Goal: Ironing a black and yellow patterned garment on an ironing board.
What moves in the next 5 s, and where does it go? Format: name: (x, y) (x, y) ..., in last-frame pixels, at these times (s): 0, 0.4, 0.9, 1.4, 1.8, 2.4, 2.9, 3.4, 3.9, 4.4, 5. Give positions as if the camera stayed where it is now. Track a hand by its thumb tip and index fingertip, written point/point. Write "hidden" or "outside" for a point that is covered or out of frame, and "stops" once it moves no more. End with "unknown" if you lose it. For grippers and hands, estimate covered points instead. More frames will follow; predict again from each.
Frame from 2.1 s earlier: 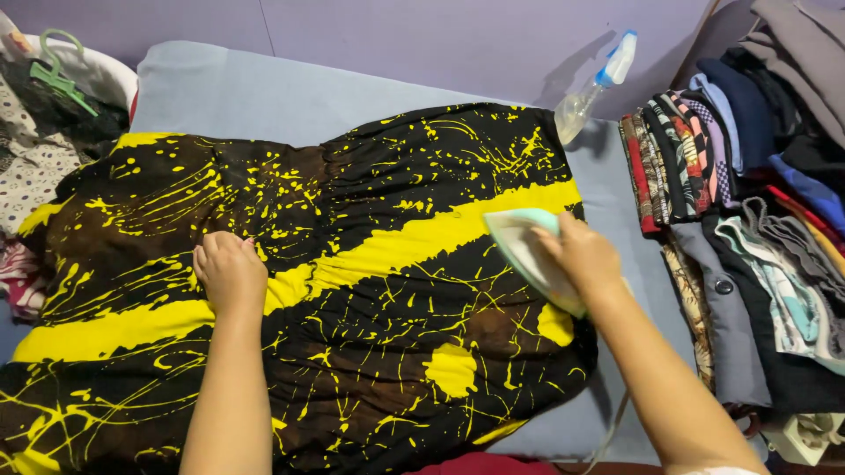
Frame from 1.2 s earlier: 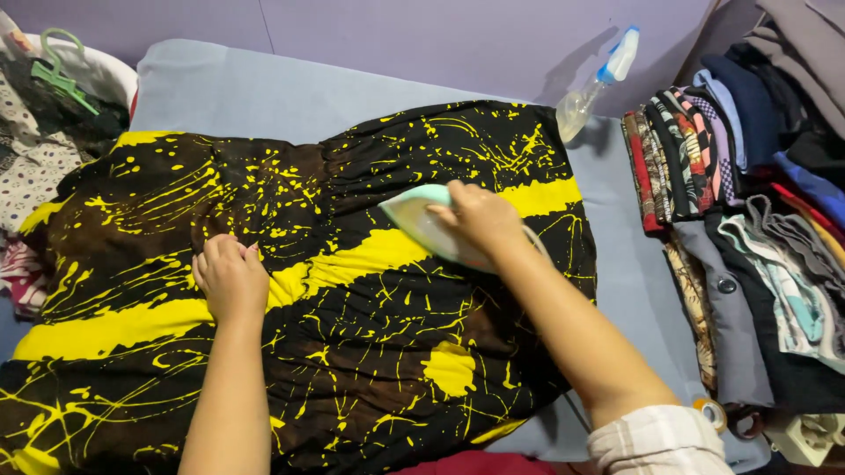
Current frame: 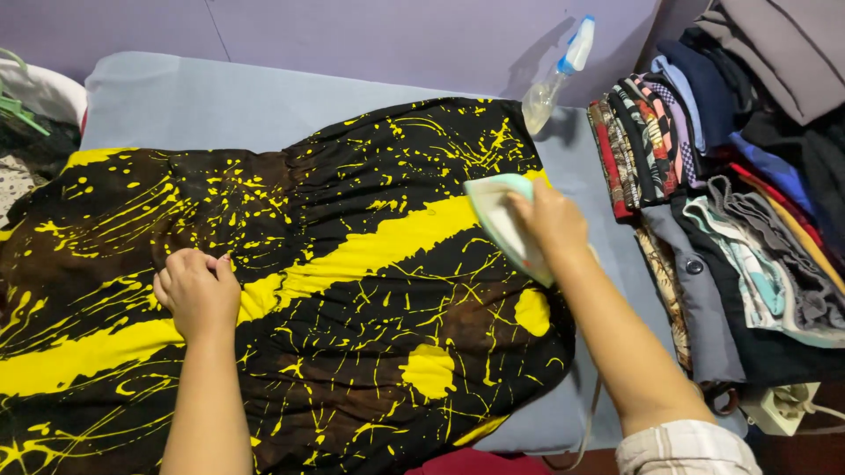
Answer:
black and yellow patterned dress: (277, 301) (277, 301) (277, 301) (277, 301) (283, 290) (282, 253) (276, 210) (262, 255) (248, 278) (237, 280) (249, 289)
white and mint green iron: (510, 226) (580, 236) (589, 204) (651, 238) (660, 284) (664, 271) stops
left hand: (227, 257)/(214, 269) (226, 257)/(216, 269) (221, 255)/(212, 269) (233, 215)/(206, 217) (292, 173)/(259, 138) (208, 83)/(204, 82) outside (260, 169)/(229, 135) (405, 437)/(387, 405) (334, 402)/(330, 396) (465, 461)/(479, 410)
right hand: (509, 198)/(535, 193) (584, 208)/(613, 211) (597, 174)/(626, 176) (673, 255)/(690, 253) (655, 312)/(670, 305) (519, 248)/(560, 227) (518, 125)/(526, 127) (498, 200)/(520, 183) (471, 308)/(487, 298) (467, 311)/(475, 286) (487, 312)/(452, 316)

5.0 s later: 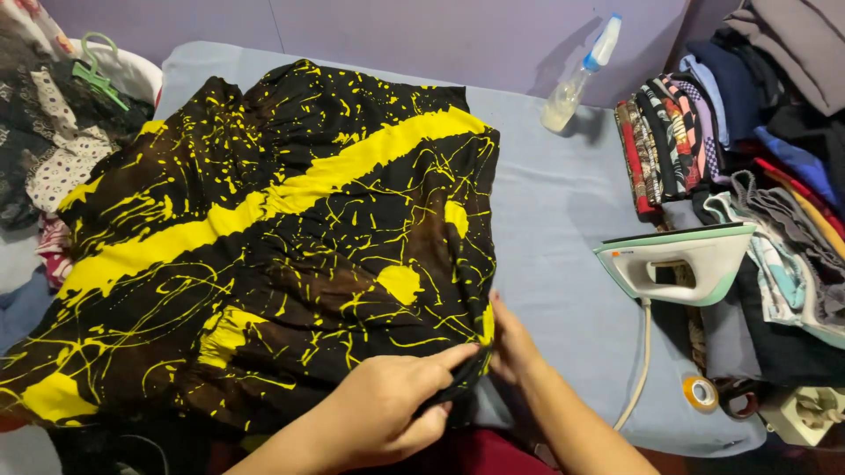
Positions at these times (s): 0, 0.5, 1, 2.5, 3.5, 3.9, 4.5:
black and yellow patterned dress: (264, 251) (300, 256) (300, 258) (294, 252) (284, 244) stops
clear spray bottle with blue and white nozzle: (578, 80) (578, 80) (578, 80) (578, 80) (529, 160) (489, 276) (591, 244)
left hand: (444, 410)/(462, 363) (545, 412)/(536, 400) (355, 224)/(349, 230) (319, 184)/(297, 153) (271, 209)/(242, 198) (251, 212)/(228, 212) (246, 204)/(232, 212)
right hand: (492, 292)/(457, 295) (577, 239)/(580, 223) (544, 190)/(550, 181) (553, 201)/(558, 187) (530, 161)/(522, 117) (469, 277)/(468, 251) (567, 240)/(581, 233)

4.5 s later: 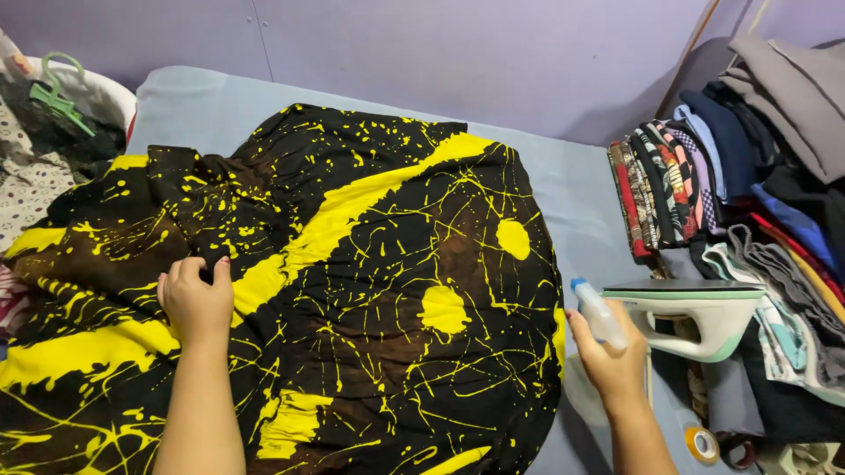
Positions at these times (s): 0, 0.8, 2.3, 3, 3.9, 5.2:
black and yellow patterned dress: (275, 301) (273, 300) (263, 313) (264, 310) (268, 302) (270, 301)
white and mint green iron: (684, 318) (684, 318) (427, 278) (491, 253) (507, 238) (515, 210)
clear spray bottle with blue and white nozzle: (602, 330) (578, 146) (571, 140) stops
left hand: (223, 261)/(207, 270) (205, 266)/(191, 274) (205, 258)/(194, 283) (203, 261)/(196, 280) (193, 254)/(189, 271) (194, 255)/(189, 273)
right hand: (573, 316)/(587, 308) (582, 146)/(626, 127) (427, 269)/(430, 244) (500, 232)/(512, 219) (512, 211)/(531, 208) (518, 181)/(536, 180)

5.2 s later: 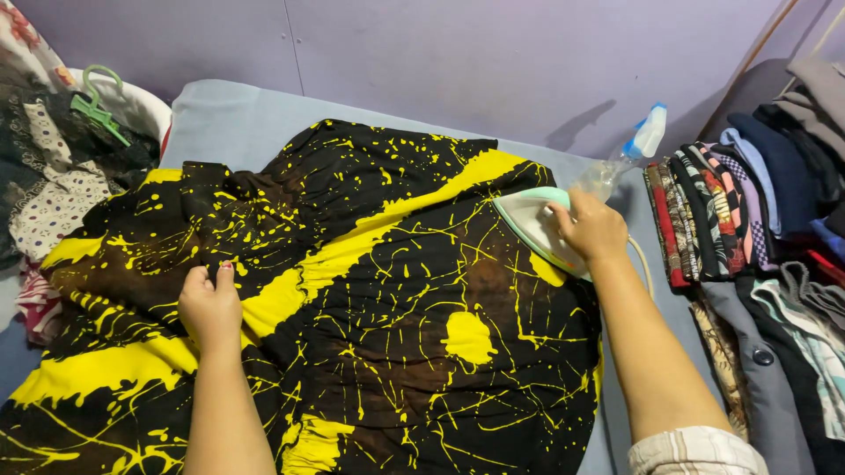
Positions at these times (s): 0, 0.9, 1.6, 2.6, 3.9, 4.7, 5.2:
white and mint green iron: (548, 230) (355, 259) (589, 274) (602, 293) (615, 289) (381, 301) (612, 290)
left hand: (226, 264)/(221, 282) (224, 266)/(216, 283) (229, 261)/(219, 278) (231, 260)/(218, 279) (227, 263)/(218, 280) (226, 269)/(217, 285) (239, 275)/(223, 289)
right hand: (552, 201)/(571, 200) (342, 246)/(370, 238) (602, 246)/(626, 252) (615, 265)/(641, 276) (633, 262)/(660, 270) (362, 292)/(389, 282) (626, 264)/(652, 273)

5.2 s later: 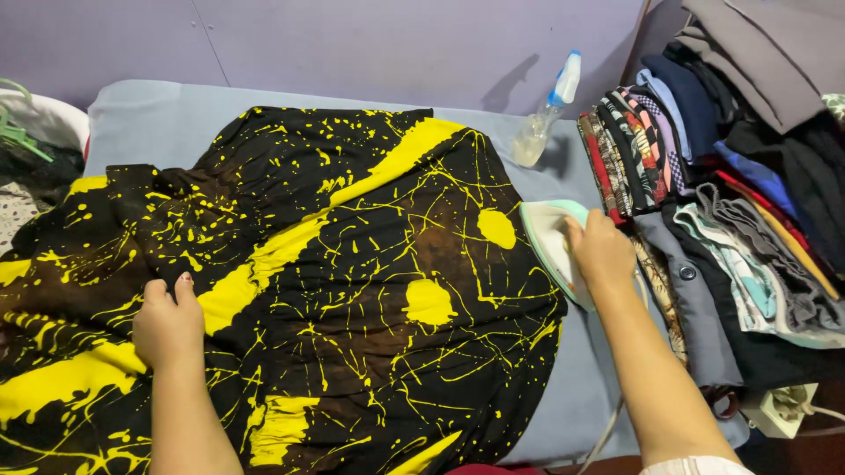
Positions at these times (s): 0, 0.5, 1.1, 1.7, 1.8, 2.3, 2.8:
black and yellow patterned dress: (253, 303) (245, 314) (244, 324) (252, 322) (253, 322) (246, 321) (252, 315)
white and mint green iron: (558, 247) (518, 211) (335, 284) (496, 253) (496, 261) (306, 310) (574, 271)
left hand: (186, 279)/(170, 295) (187, 310)/(175, 325) (175, 315)/(171, 325) (182, 316)/(171, 323) stops
right hand: (569, 220)/(593, 226) (524, 180)/(548, 182) (331, 273)/(355, 256) (499, 234)/(523, 229) (499, 244)/(518, 232) (295, 312)/(324, 293) (577, 246)/(607, 250)

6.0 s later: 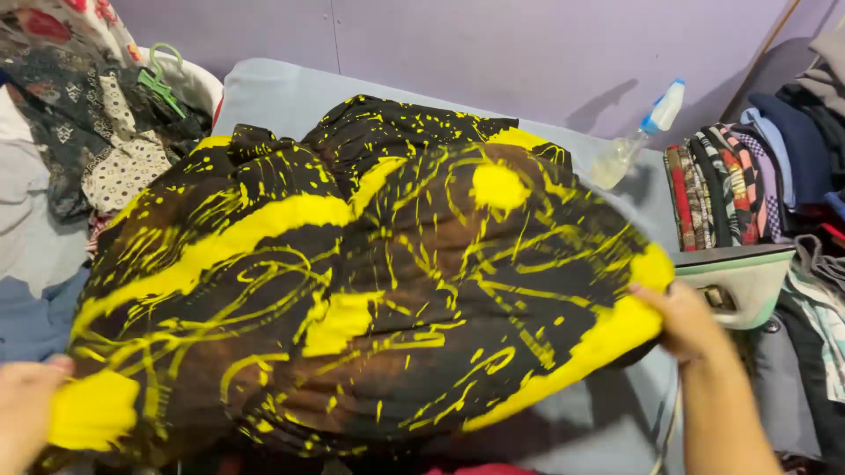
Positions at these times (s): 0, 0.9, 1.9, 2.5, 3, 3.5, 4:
black and yellow patterned dress: (350, 277) (347, 265) (333, 249) (334, 272) (341, 277) (344, 292) (366, 308)
left hand: (45, 376)/(32, 397) (329, 202)/(295, 180) (373, 251)/(349, 213) (396, 447)/(393, 422) (387, 419)/(381, 394) (366, 400)/(354, 388) outside/(377, 463)
right hand: (636, 287)/(634, 281) (540, 186)/(573, 173) (556, 242)/(575, 217) (595, 327)/(583, 311) (615, 337)/(602, 333) (607, 342)/(595, 329) (672, 367)/(659, 360)

